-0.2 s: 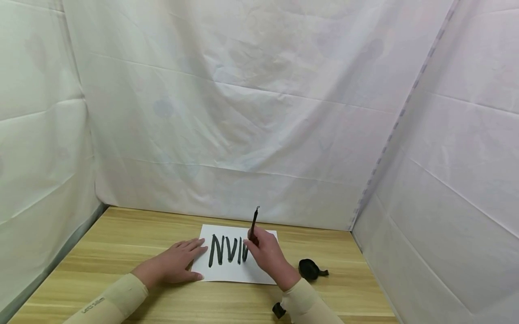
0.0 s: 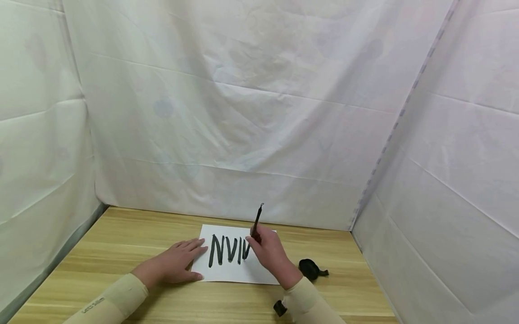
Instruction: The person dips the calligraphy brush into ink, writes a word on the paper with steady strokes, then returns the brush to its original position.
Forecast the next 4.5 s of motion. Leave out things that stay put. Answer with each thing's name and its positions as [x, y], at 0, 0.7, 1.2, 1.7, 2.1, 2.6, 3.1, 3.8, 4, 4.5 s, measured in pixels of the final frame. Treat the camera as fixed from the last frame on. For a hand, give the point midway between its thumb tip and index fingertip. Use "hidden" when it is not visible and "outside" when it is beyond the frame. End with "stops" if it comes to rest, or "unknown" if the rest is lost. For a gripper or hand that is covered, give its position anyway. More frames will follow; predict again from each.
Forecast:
black calligraphy brush: [254, 229] [260, 220] [259, 221] [258, 221] stops
right hand: [248, 240] [254, 226] [253, 226] [252, 225] [252, 226] [253, 226] [253, 228] stops

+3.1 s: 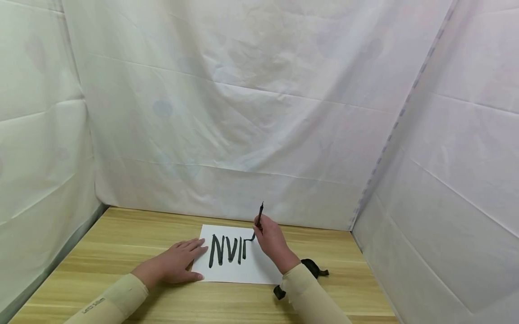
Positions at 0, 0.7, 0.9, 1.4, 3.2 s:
right hand: [253, 228] [254, 230] [254, 230] [252, 232] [245, 236]

